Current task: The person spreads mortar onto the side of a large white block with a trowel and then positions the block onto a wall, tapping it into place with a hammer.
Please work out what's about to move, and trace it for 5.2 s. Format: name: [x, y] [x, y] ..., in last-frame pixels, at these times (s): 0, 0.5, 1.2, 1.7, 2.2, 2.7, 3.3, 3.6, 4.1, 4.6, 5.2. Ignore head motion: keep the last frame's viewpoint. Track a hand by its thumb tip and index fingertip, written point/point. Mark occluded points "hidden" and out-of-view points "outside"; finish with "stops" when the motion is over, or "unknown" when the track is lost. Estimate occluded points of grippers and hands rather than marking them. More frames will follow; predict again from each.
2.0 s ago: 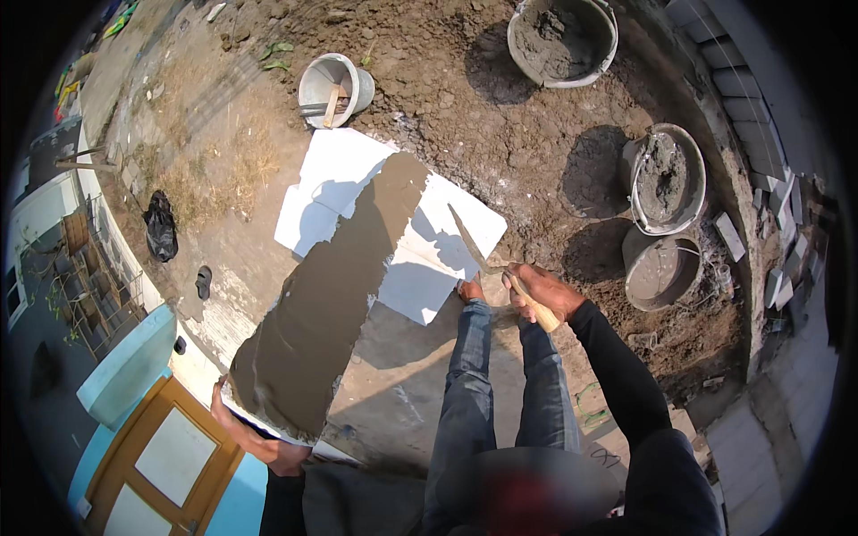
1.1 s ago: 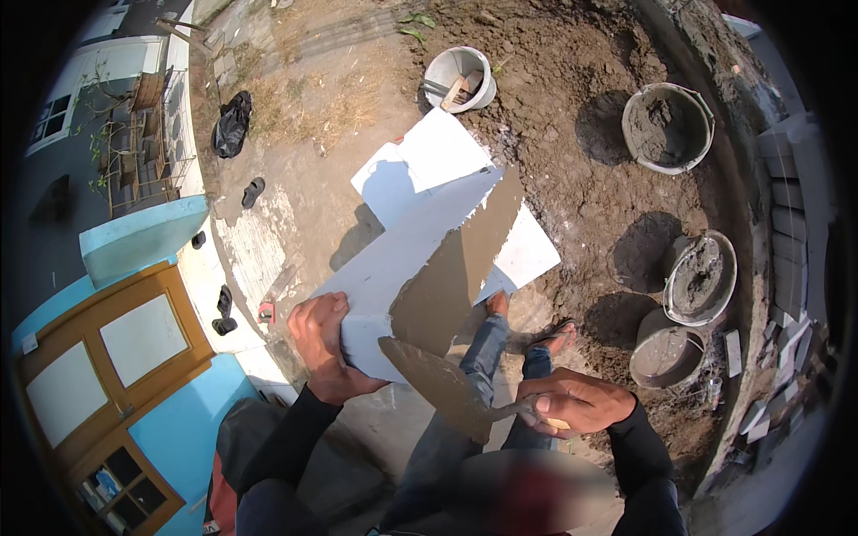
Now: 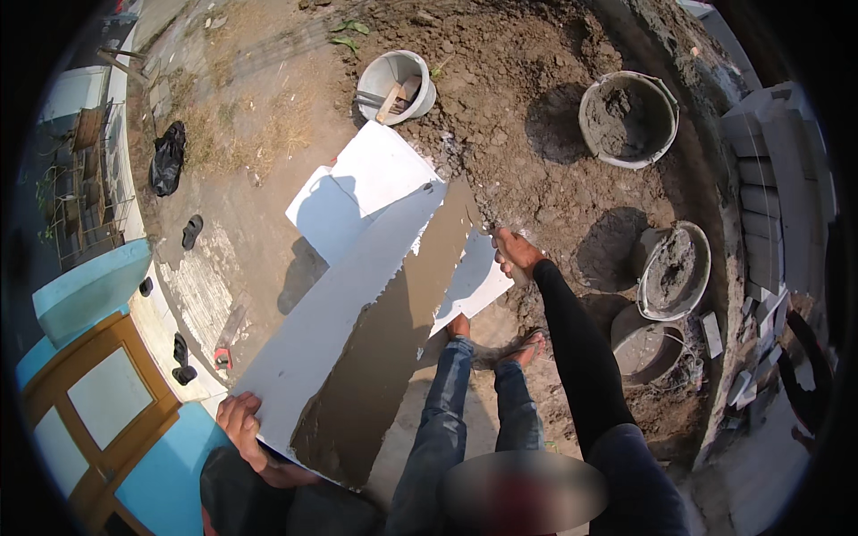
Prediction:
large white block with mortared edge: [359, 335] [347, 348] [366, 297] [385, 226] [326, 210] [353, 201] [398, 238] [382, 231] [438, 156] hidden hidden
wooden-handled trowel: [485, 233] [492, 240] [645, 318] [626, 391] [607, 366] [623, 391] stops
left hand: [278, 442]/[244, 414] [325, 473]/[292, 451] [297, 394]/[209, 327] [292, 252]/[194, 168] [212, 218]/[152, 154] [219, 199]/[176, 144] [323, 338]/[246, 221] [325, 324]/[262, 241] [369, 157]/[333, 134] unknown
right hand: [500, 233]/[496, 250] [525, 262]/[525, 241] [623, 346]/[624, 341] [616, 396]/[609, 398] [604, 378]/[607, 383] [597, 405]/[610, 390] [519, 418]/[557, 401] [532, 436]/[576, 413] [658, 391]/[690, 359] [745, 275]/[801, 185] unknown

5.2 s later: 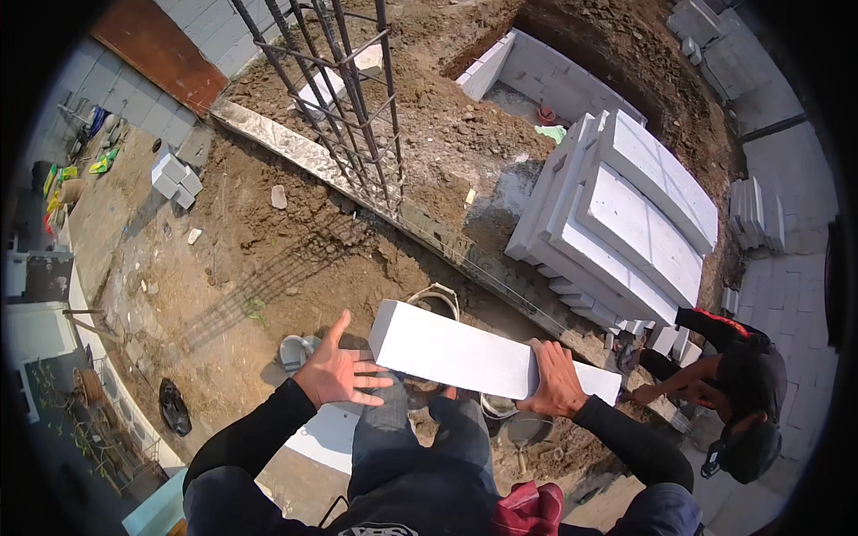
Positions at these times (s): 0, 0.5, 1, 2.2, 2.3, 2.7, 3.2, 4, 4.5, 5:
large white block with mortared edge: [485, 359] [517, 250] [484, 237] [464, 237] stops
left hand: [343, 317]/[376, 353] [399, 386]/[373, 383] [427, 390]/[389, 385] [420, 379]/[389, 382] unknown
right hand: [522, 405]/[530, 344] [545, 295]/[564, 249] [501, 260]/[515, 219] [470, 254]/[481, 217] [470, 254]/[481, 217] [471, 255]/[481, 218] [468, 258]/[481, 219] [524, 296]/[530, 252] [535, 302]/[537, 264] [539, 305]/[541, 263]

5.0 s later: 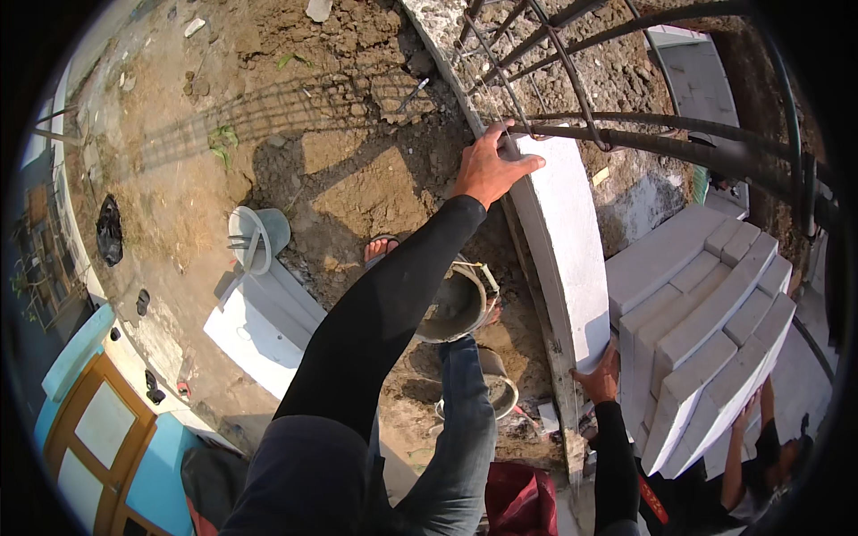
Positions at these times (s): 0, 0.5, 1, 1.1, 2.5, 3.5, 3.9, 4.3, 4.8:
large white block with mortared edge: [564, 241] [565, 246] [556, 246] [547, 236] [563, 253] stops
red-handled hammer: [526, 417] [526, 417] [526, 417] [526, 417] [526, 417] [510, 425] [442, 443] hidden hidden
left hand: [545, 166]/[504, 128] [536, 166]/[498, 123] [503, 297]/[491, 231] [476, 308]/[468, 252] [313, 436]/[307, 383] [308, 434]/[308, 390] [287, 380]/[271, 332] [319, 231]/[320, 179] [263, 78]/[262, 52]
right hand: [575, 374]/[614, 336] [593, 355]/[610, 333] [587, 348]/[604, 325] [585, 345]/[603, 322] [502, 404]/[512, 399] [495, 405]/[503, 401] [412, 418]/[408, 421] [366, 443]/[361, 447] [412, 407]/[406, 414]

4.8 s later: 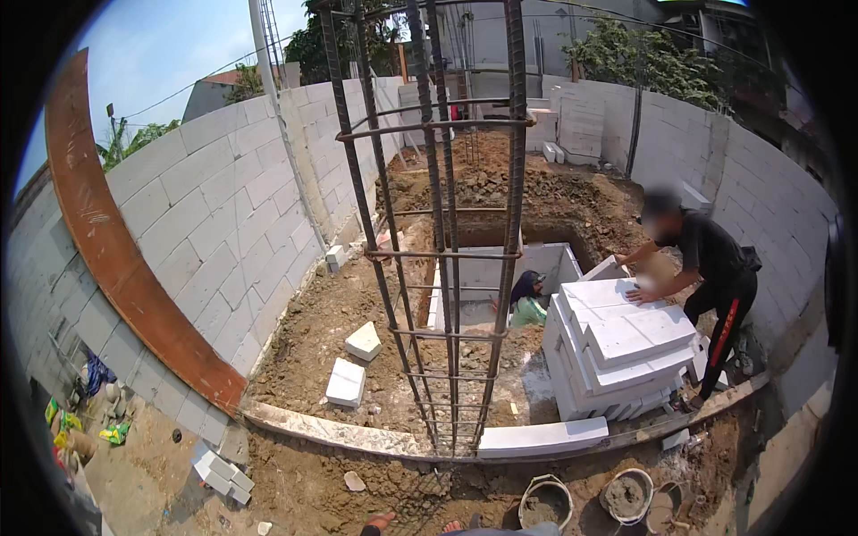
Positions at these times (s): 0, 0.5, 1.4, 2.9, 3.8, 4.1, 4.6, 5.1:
red-handled hammer: hidden hidden outside [527, 522] [553, 461] [538, 454] [542, 454] [572, 450]
left hand: [399, 512]/[379, 509] [394, 481]/[380, 476] [403, 528]/[392, 519] [518, 448]/[507, 422] [491, 456]/[496, 428] [490, 457]/[496, 432] [491, 460]/[498, 432] [499, 464]/[501, 426]
right hand: [575, 528]/[578, 532] outside outside outside [543, 489]/[546, 491] [531, 481]/[538, 483] [538, 487]/[545, 488] [559, 483]/[562, 487]

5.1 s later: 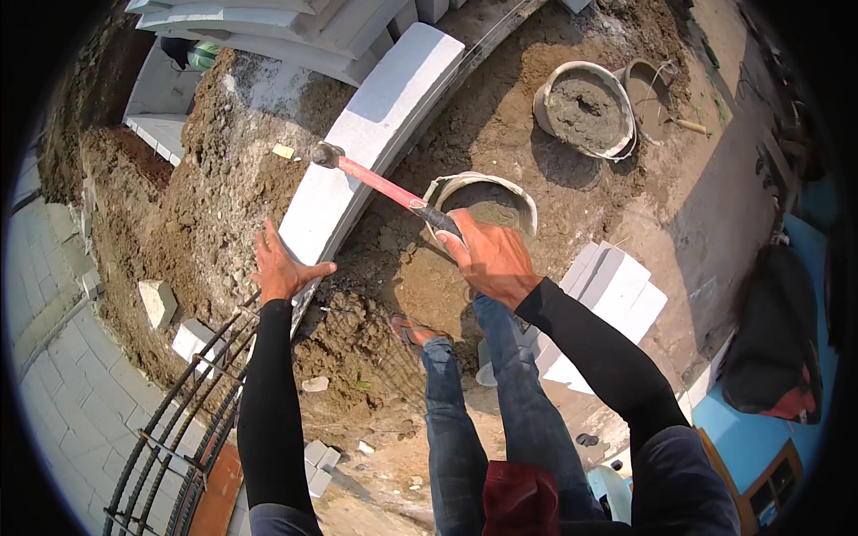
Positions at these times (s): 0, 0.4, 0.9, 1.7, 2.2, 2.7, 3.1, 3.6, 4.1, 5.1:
red-handled hammer: [386, 189] [407, 124] [419, 116] [413, 140] [410, 147] [456, 234] [343, 264] [353, 250] [359, 253] [379, 221]
left hand: [334, 268]/[268, 221] [354, 198]/[317, 140] [350, 199]/[310, 145] [363, 200]/[318, 141] [365, 194]/[324, 133] [312, 257]/[271, 216] [295, 279]/[270, 250] [304, 276]/[268, 240] [301, 276]/[266, 238] [335, 260]/[279, 212]
right hand: [446, 238]/[460, 227] [466, 193]/[482, 175] [466, 170]/[483, 167] [463, 188]/[480, 184] [454, 198]/[471, 191] [486, 297]/[488, 289] [406, 313]/[418, 297] [412, 281]/[427, 267] [419, 280]/[435, 267] [439, 262]/[456, 249]

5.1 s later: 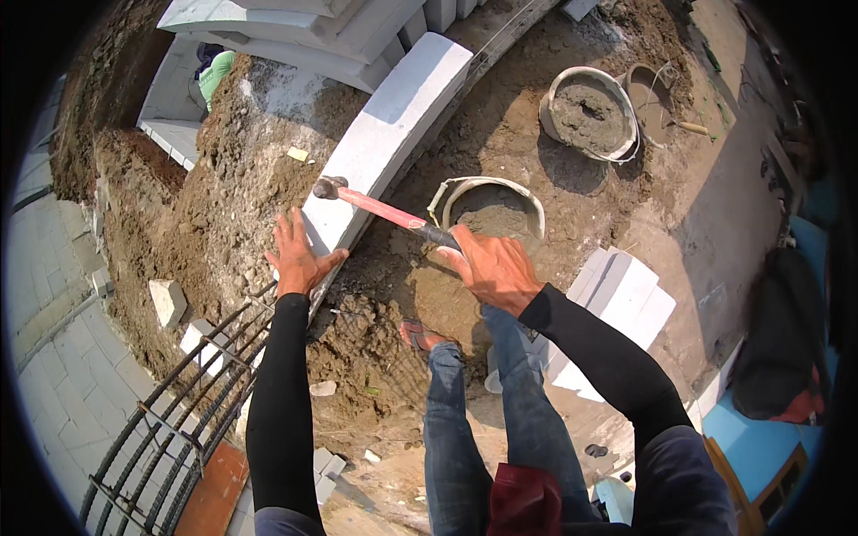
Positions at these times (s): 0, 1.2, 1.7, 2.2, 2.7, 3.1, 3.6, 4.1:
red-handled hammer: [389, 213] [418, 127] [427, 175] [358, 253] [338, 266] [343, 247] [394, 176] [440, 118]
left hand: [345, 257]/[292, 209] [354, 219]/[317, 172] [331, 231]/[280, 197] [310, 273]/[277, 241] [314, 280]/[290, 255] [310, 278]/[279, 245] [336, 248]/[283, 215] [373, 198]/[336, 133]
right hand: [447, 253]/[464, 241] [467, 182]/[487, 181] [473, 232]/[481, 228] [416, 284]/[429, 273] [403, 285]/[418, 275] [399, 273]/[416, 263] [440, 225]/[454, 222] [476, 166]/[490, 165]

